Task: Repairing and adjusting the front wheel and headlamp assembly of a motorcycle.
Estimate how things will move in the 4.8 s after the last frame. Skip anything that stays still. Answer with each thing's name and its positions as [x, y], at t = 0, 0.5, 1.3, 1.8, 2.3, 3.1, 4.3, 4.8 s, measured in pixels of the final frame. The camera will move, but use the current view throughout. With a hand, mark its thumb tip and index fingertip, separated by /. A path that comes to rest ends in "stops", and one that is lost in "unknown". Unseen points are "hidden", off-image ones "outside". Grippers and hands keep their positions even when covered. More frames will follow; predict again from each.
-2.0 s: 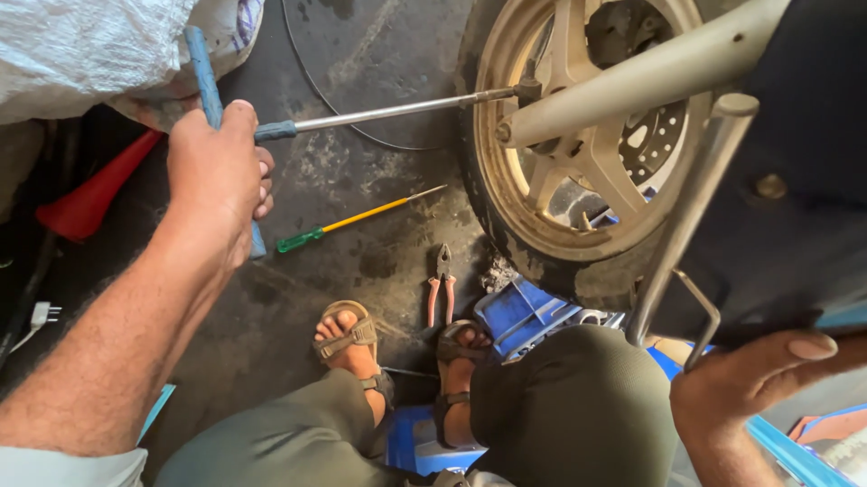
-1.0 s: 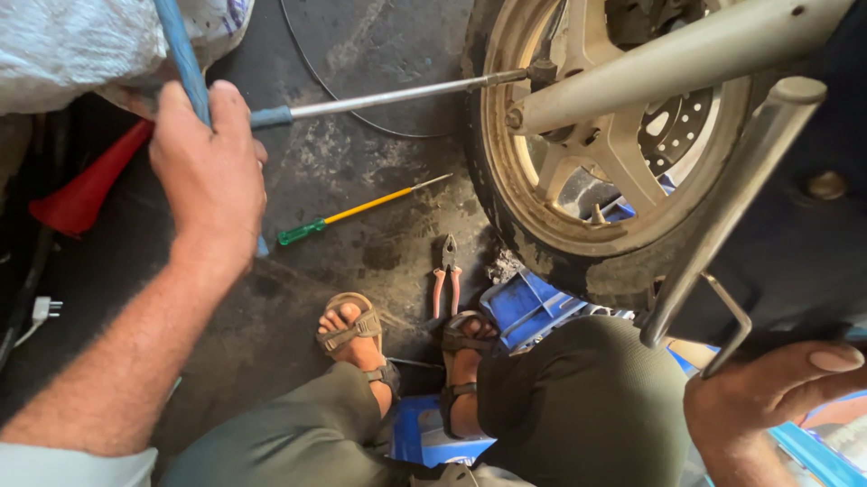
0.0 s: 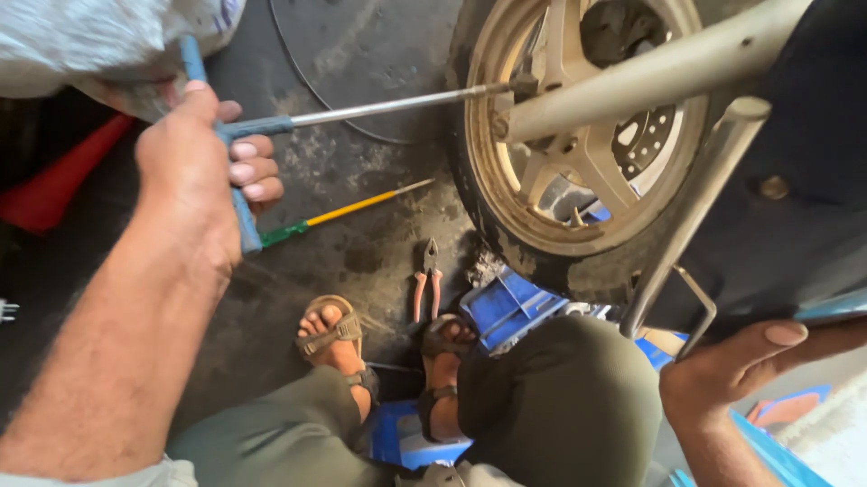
T-handle socket wrench with blue grip: [297, 122] [301, 168] [270, 164] [284, 165] [291, 155] [271, 151] [266, 164] [258, 154]
left hand: [198, 88]/[233, 114] [237, 265]/[130, 127] [249, 184]/[290, 166] [276, 181]/[294, 164] [277, 168]/[283, 150] [258, 157]/[258, 141] [250, 173]/[257, 147] [137, 114]/[198, 81]
right hand: [777, 345]/[849, 332] [773, 339]/[848, 316] [752, 357]/[807, 327] [676, 354]/[788, 356] [640, 338]/[741, 366] [642, 333]/[735, 350] [699, 329]/[801, 318] [731, 321]/[787, 301]

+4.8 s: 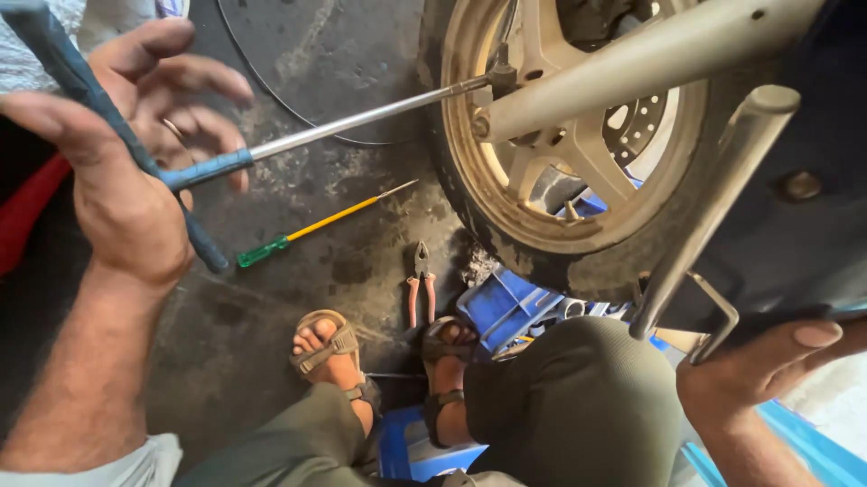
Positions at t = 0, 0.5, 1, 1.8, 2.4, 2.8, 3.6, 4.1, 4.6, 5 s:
T-handle socket wrench with blue grip: [257, 153] [247, 146] [233, 120] [235, 85] [248, 80] [252, 66] [238, 76] [233, 53] [245, 97] [233, 89]
left hand: [100, 123]/[177, 64] [72, 79]/[158, 86] [23, 142]/[140, 90] [68, 101]/[135, 49] [108, 45]/[158, 37] [113, 68]/[105, 31] [209, 122]/[117, 33] [91, 21]/[172, 86] [134, 136]/[39, 29] [150, 142]/[89, 53]
right hand: [819, 334]/outside [832, 307]/outside [841, 276]/outside [830, 239]/outside [852, 227]/outside outside [857, 223]/outside [864, 223]/outside [863, 211]/outside [854, 198]/outside

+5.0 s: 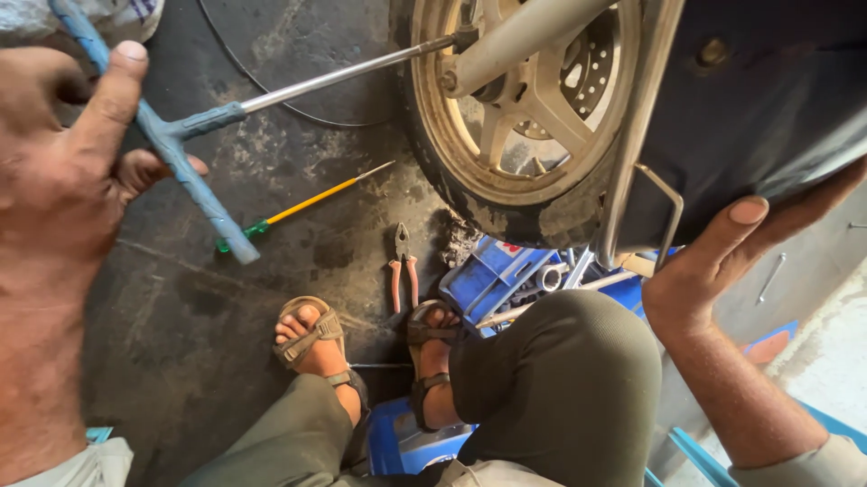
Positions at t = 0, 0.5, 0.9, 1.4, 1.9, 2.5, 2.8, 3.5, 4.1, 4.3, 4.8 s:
T-handle socket wrench with blue grip: [251, 106] [221, 68] [250, 81] [243, 87] [210, 71] [202, 60] [201, 37] [195, 47] [246, 25] outside outside
left hand: [163, 145]/[131, 58] [92, 56]/[165, 124] [164, 92]/[111, 30] [169, 147]/[129, 52] [98, 56]/[128, 131] [111, 127]/[50, 26] [129, 93]/[86, 38] [67, 44]/outside [191, 80]/outside [181, 38]/outside outside
right hand: [751, 219]/[855, 182] [748, 217]/[850, 173] [757, 217]/[855, 180] [752, 211]/[857, 172] [752, 194]/[865, 156] [752, 201]/[865, 162] [759, 199]/outside [756, 195]/outside [763, 191]/outside [785, 197]/outside [866, 197]/outside

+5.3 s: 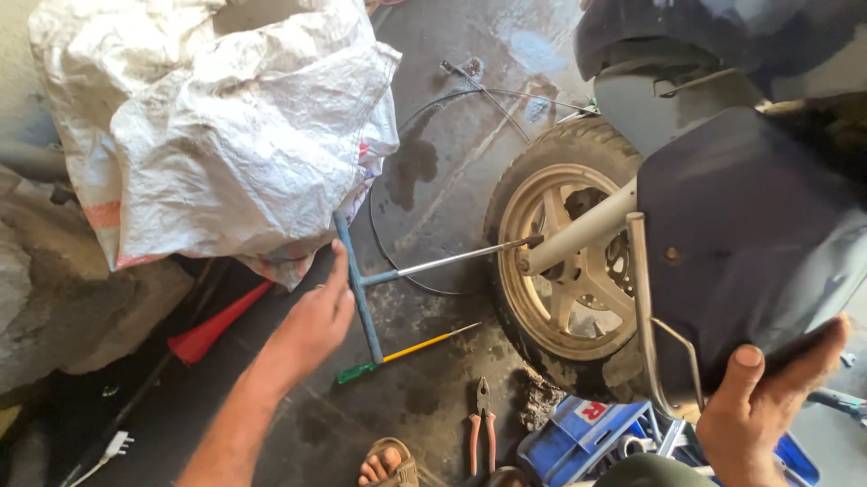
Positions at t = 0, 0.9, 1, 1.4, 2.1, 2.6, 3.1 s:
T-handle socket wrench with blue grip: [402, 272] [411, 249] [411, 255] [404, 260] [386, 286] [407, 263] [424, 286]
left hand: [350, 295]/[334, 241] [372, 252]/[360, 261] [376, 262]/[357, 239] [352, 302]/[355, 242] [339, 276]/[358, 302] [349, 261]/[349, 251] [390, 328]/[362, 267]
right hand: [742, 352]/[842, 328] [741, 339]/[842, 316] [739, 341]/[840, 316] [734, 339]/[835, 310] [732, 341]/[820, 307] [741, 348]/[841, 324] [771, 361]/[834, 337]

